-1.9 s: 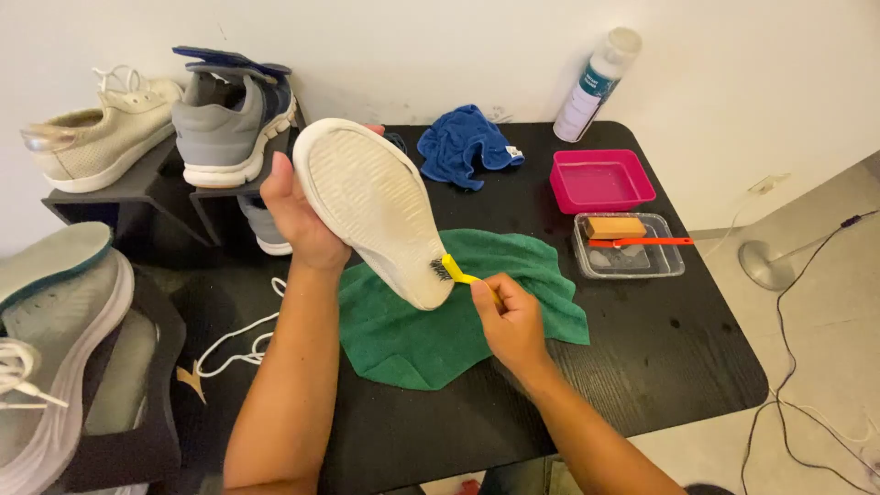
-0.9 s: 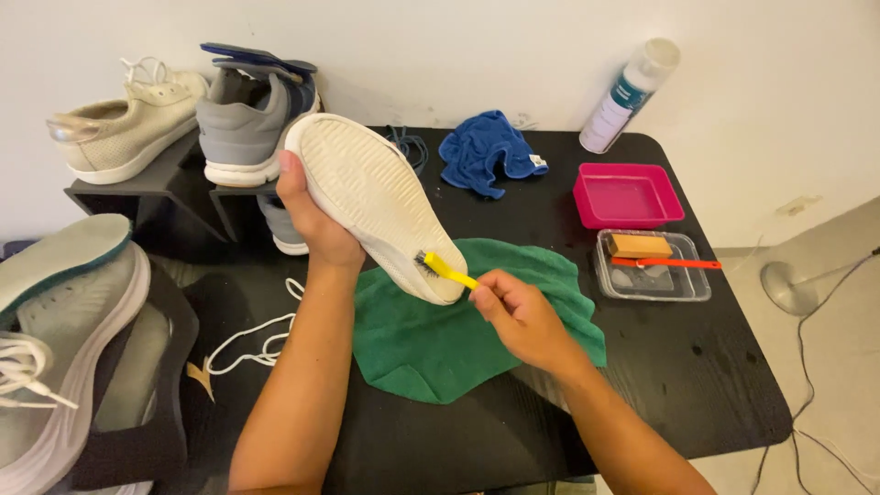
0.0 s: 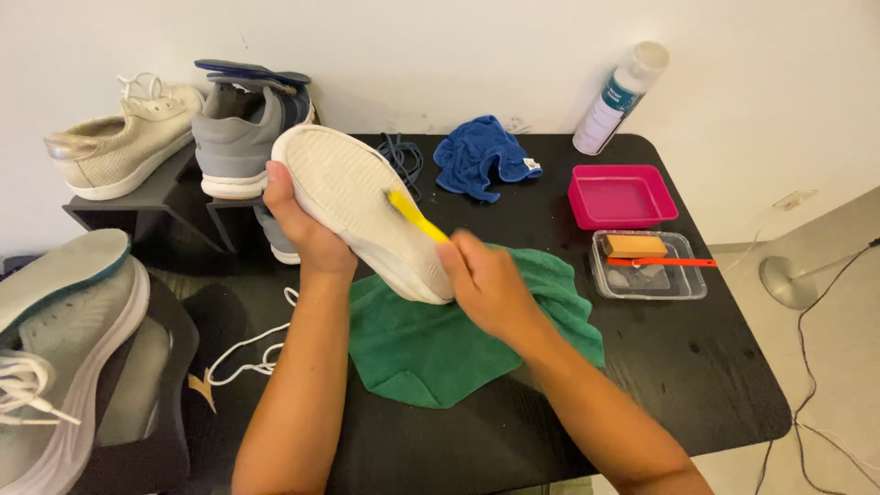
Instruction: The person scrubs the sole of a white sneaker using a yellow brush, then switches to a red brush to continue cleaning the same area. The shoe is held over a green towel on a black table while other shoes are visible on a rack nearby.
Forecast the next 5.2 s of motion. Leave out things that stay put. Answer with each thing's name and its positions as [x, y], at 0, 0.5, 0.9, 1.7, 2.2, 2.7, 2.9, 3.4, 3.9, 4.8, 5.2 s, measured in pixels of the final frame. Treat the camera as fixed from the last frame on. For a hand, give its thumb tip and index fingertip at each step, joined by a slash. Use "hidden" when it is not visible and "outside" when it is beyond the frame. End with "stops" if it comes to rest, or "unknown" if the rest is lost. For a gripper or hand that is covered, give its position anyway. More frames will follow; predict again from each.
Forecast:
left hand: [277, 172]/[320, 125] [267, 178]/[315, 132] [254, 169]/[299, 124] [255, 171]/[305, 129] [253, 175]/[305, 129] [262, 182]/[315, 138] [263, 179]/[316, 136] [273, 182]/[314, 135] [289, 189]/[328, 139] [295, 185]/[341, 134] [264, 180]/[308, 129]
right hand: [443, 243]/[457, 273] [450, 240]/[462, 285] [478, 303]/[492, 348] [471, 312]/[491, 353] [467, 316]/[489, 359] [460, 318]/[486, 360] [463, 310]/[480, 353] [473, 285]/[488, 332] [468, 318]/[489, 361] [451, 266]/[469, 317] [476, 310]/[499, 354]

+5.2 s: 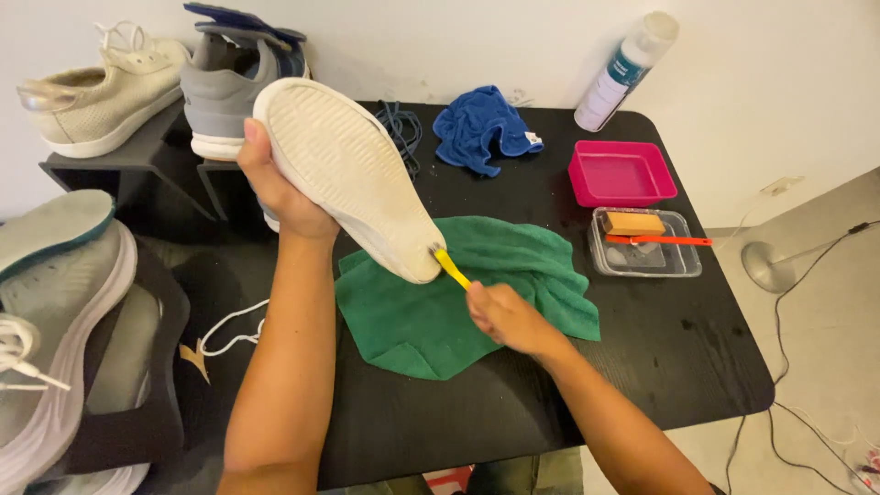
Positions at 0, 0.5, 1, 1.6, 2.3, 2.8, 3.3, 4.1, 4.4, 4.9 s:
left hand: [260, 134]/[307, 81] [269, 138]/[314, 88] [281, 144]/[330, 89] [262, 131]/[318, 80] [241, 120]/[314, 104] [252, 126]/[325, 106] [268, 132]/[314, 85] [301, 134]/[345, 85] [275, 125]/[318, 75] [290, 131]/[337, 93]
right hand: [475, 282]/[497, 325] [458, 247]/[477, 297] [453, 230]/[468, 277] [460, 247]/[479, 289] [471, 281]/[491, 317] [463, 291]/[486, 325] [452, 274]/[473, 315] [446, 238]/[448, 271] [456, 259]/[469, 289] [454, 250]/[474, 278]

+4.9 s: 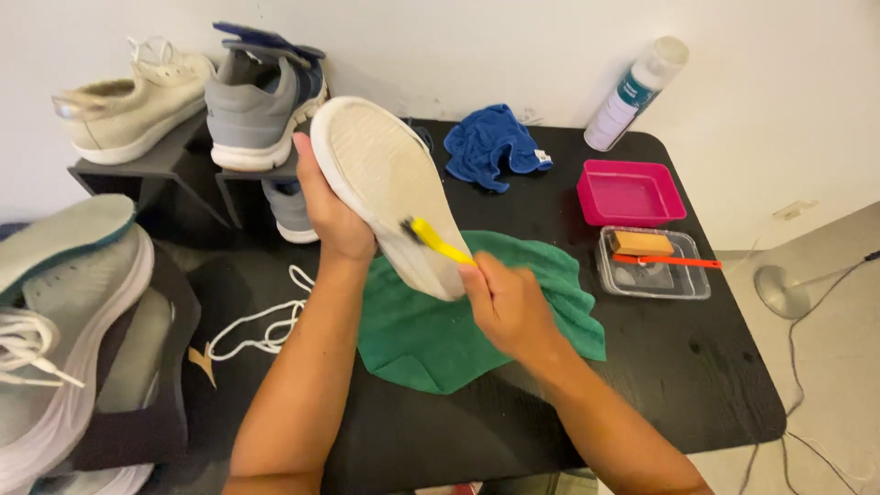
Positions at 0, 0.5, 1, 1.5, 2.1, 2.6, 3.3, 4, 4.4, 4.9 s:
left hand: [313, 146]/[360, 112] [336, 158]/[387, 151] [333, 152]/[395, 144] [348, 175]/[424, 160] [371, 192]/[439, 173] [369, 181]/[445, 147] [364, 178]/[424, 147] [356, 187]/[424, 159] [352, 199]/[417, 177] [327, 174]/[385, 139]
right hand: [463, 266]/[482, 295] [464, 275]/[482, 304] [458, 270]/[474, 310] [467, 272]/[478, 313] [472, 237]/[485, 259] [464, 244]/[478, 267] [492, 244]/[511, 291] [502, 250]/[523, 293] [481, 223]/[500, 280] [464, 206]/[480, 261]

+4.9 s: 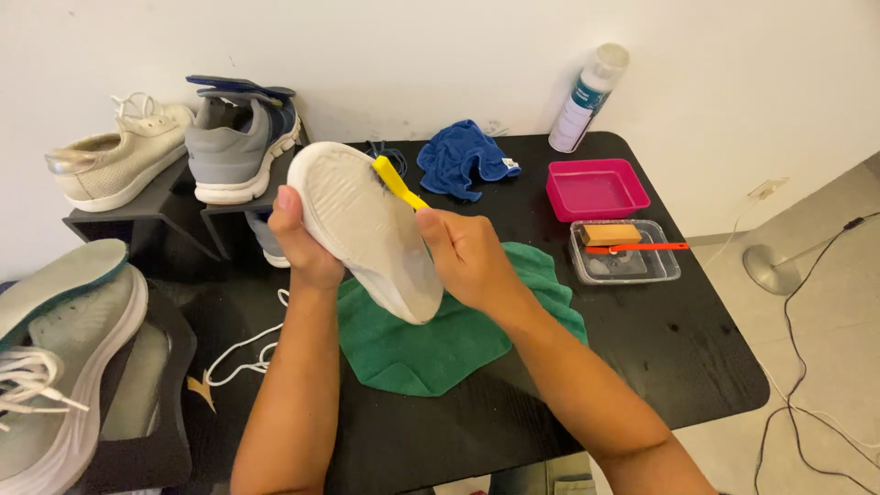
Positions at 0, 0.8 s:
left hand: [293, 195]/[343, 158] [254, 186]/[298, 140]
right hand: [423, 210]/[446, 259] [438, 282]/[456, 328]

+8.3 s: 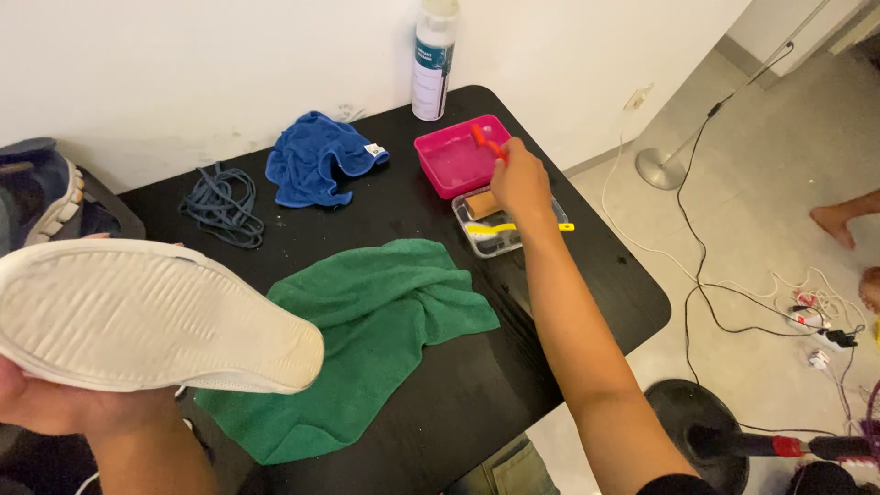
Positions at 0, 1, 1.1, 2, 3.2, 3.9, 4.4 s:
right hand: [499, 166]/[502, 157] [461, 224]/[459, 213] [415, 259]/[412, 242] [292, 362]/[322, 386] [275, 341]/[313, 369] [278, 347]/[315, 371] [245, 336]/[290, 361]

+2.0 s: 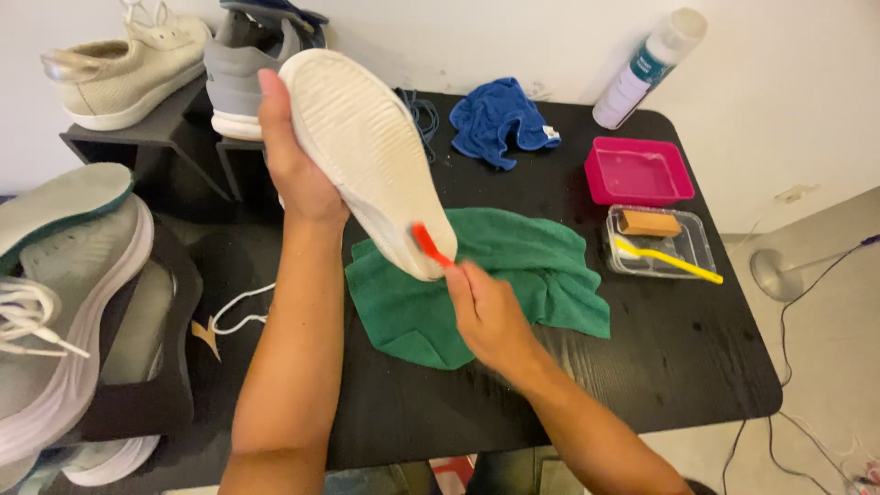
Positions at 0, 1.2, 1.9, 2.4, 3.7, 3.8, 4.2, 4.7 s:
left hand: [261, 80]/[347, 75] [291, 88]/[360, 98] [270, 75]/[329, 109] [249, 68]/[315, 86] [160, 72]/[249, 78] [166, 70]/[251, 76] [175, 78]/[278, 83] [234, 105]/[316, 84]
right hand: [451, 270]/[462, 302] [446, 246]/[461, 284] [440, 253]/[458, 287] [428, 230]/[449, 268] [461, 226]/[489, 244] [448, 225]/[476, 242] [451, 228]/[485, 246] [447, 225]/[467, 241]

